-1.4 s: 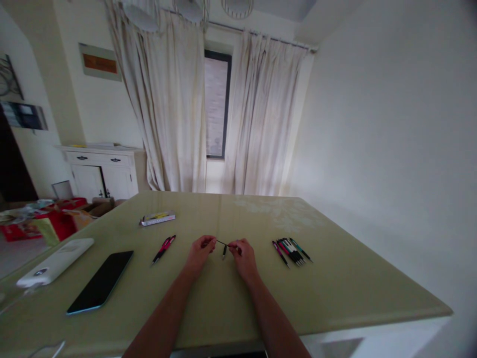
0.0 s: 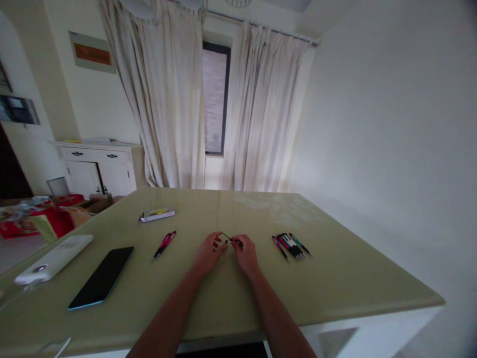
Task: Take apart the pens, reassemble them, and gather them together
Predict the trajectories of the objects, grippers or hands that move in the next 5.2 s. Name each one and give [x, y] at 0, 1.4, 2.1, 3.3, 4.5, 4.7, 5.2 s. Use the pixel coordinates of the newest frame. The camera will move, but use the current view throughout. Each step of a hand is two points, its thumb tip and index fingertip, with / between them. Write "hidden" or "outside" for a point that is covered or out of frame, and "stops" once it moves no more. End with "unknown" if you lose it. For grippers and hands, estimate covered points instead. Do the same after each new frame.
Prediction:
blue pen: [239, 244] [235, 245] [236, 244] [240, 242] [232, 243] [231, 243] [228, 244]
black pen grip section: [224, 245] [214, 241] [215, 240] [222, 243] [217, 245] [219, 245] [222, 244]
left hand: [227, 245]/[224, 235] [215, 239]/[220, 236] [215, 240]/[220, 238] [222, 244]/[229, 241] [223, 243]/[218, 248] [223, 243]/[219, 247] [221, 245]/[225, 239]

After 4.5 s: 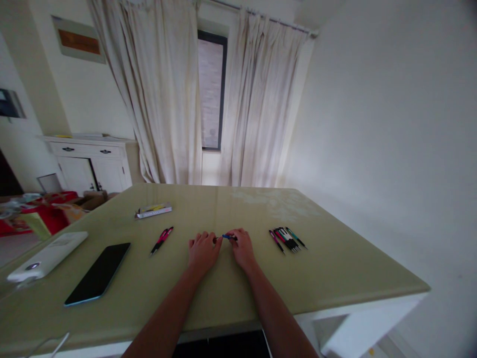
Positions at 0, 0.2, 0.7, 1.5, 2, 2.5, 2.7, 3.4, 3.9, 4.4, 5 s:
left hand: [221, 238]/[216, 243] [220, 238]/[217, 242] [218, 240]/[222, 234] [223, 237]/[223, 236] [222, 238]/[223, 236] [224, 238]/[226, 239] [223, 237]/[226, 243] [224, 237]/[225, 235] [223, 237]/[225, 237] stops
right hand: [232, 239]/[226, 235] [232, 239]/[225, 236] [229, 239]/[222, 237] [231, 236]/[232, 227] [231, 234]/[234, 226] [232, 232]/[234, 227] [232, 233]/[233, 227] [233, 230]/[235, 225] [233, 231]/[233, 228] [232, 232]/[232, 228] [232, 230]/[233, 233]

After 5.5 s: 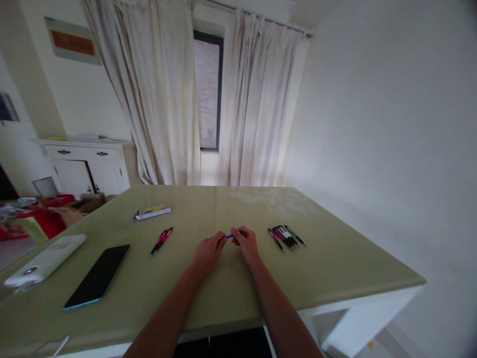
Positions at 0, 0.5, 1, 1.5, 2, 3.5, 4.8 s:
right hand: [231, 229]/[233, 235] [230, 230]/[232, 237] [230, 229]/[233, 237] [232, 228]/[233, 237] [232, 228]/[233, 239] [236, 225]/[236, 237] [240, 224]/[237, 228]

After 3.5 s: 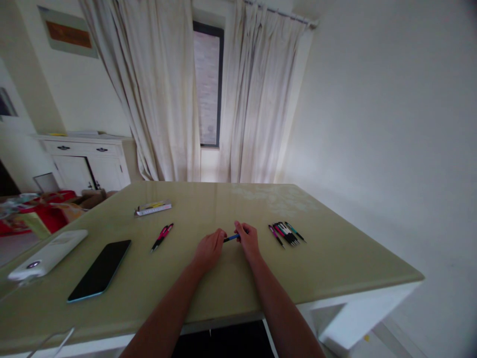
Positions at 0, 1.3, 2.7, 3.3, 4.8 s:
blue pen: [233, 237] [233, 227] [234, 225] [234, 227] [234, 229]
black pen grip section: [227, 240] [226, 228] stops
left hand: [224, 233]/[226, 241] [221, 228]/[223, 232] stops
right hand: [237, 221]/[236, 233] [240, 220]/[237, 224] [242, 219]/[237, 223] [240, 220]/[236, 225] [250, 217]/[249, 230]

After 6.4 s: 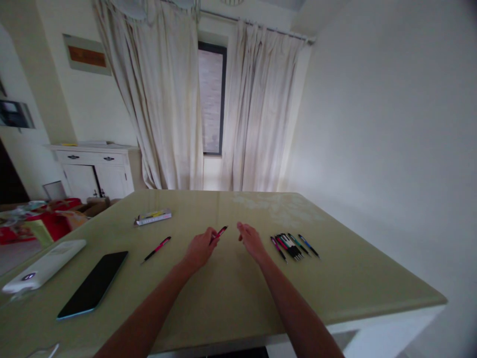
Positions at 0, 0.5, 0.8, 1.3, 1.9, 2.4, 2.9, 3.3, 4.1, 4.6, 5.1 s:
pink pen: [218, 235] [230, 243] [230, 244] [229, 244] [228, 245] [228, 245] [228, 245] [228, 245] [234, 241] [237, 237] [244, 238]
black pen grip section: [212, 242] [222, 247] [223, 246] [220, 248] [219, 248] [218, 249] [218, 248] [218, 249] [216, 247] [210, 245] [210, 246]
left hand: [217, 240]/[216, 240] [222, 247]/[222, 248] [222, 248]/[224, 252] [222, 246]/[221, 252] [224, 247]/[223, 253] [224, 247]/[223, 251] [224, 247]/[224, 249] [222, 246]/[222, 252] [221, 246]/[223, 248] [215, 243]/[216, 245] [216, 241]/[217, 244]
right hand: [240, 225]/[241, 236] [238, 230]/[235, 239] [235, 231]/[233, 241] [235, 231]/[230, 241] [234, 232]/[229, 241] [233, 232]/[228, 242] [233, 231]/[228, 242] [234, 231]/[229, 241] [234, 233]/[233, 240] [236, 234]/[238, 236] [240, 237]/[241, 234]

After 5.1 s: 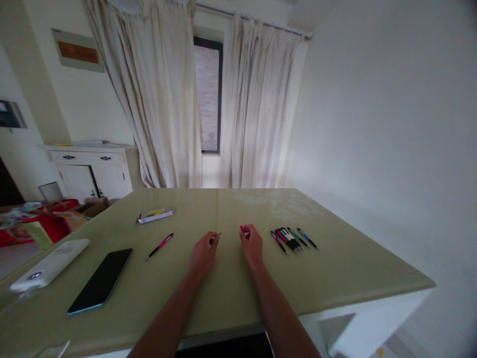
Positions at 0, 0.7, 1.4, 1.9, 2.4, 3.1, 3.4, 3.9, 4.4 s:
pink pen: [245, 232] [236, 236] [236, 239] [236, 237] [236, 237] [244, 234] [246, 234] [240, 236] [250, 240]
thin pen refill: [218, 235] [226, 240] [226, 240] [227, 236] [229, 236] [236, 232] [239, 232] [242, 227] [230, 231]
left hand: [218, 236]/[219, 239] [224, 239]/[220, 250] [225, 241]/[225, 245] [224, 241]/[225, 241] [220, 238]/[223, 244] [215, 246]/[213, 247] [215, 242]/[212, 246] [218, 241]/[217, 243] [220, 240]/[220, 245]
right hand: [241, 231]/[241, 228] [234, 230]/[232, 238] [231, 231]/[231, 238] [232, 230]/[230, 237] [233, 229]/[231, 235] [240, 226]/[237, 232] [244, 224]/[240, 232] [240, 225]/[238, 239] [227, 235]/[231, 247]

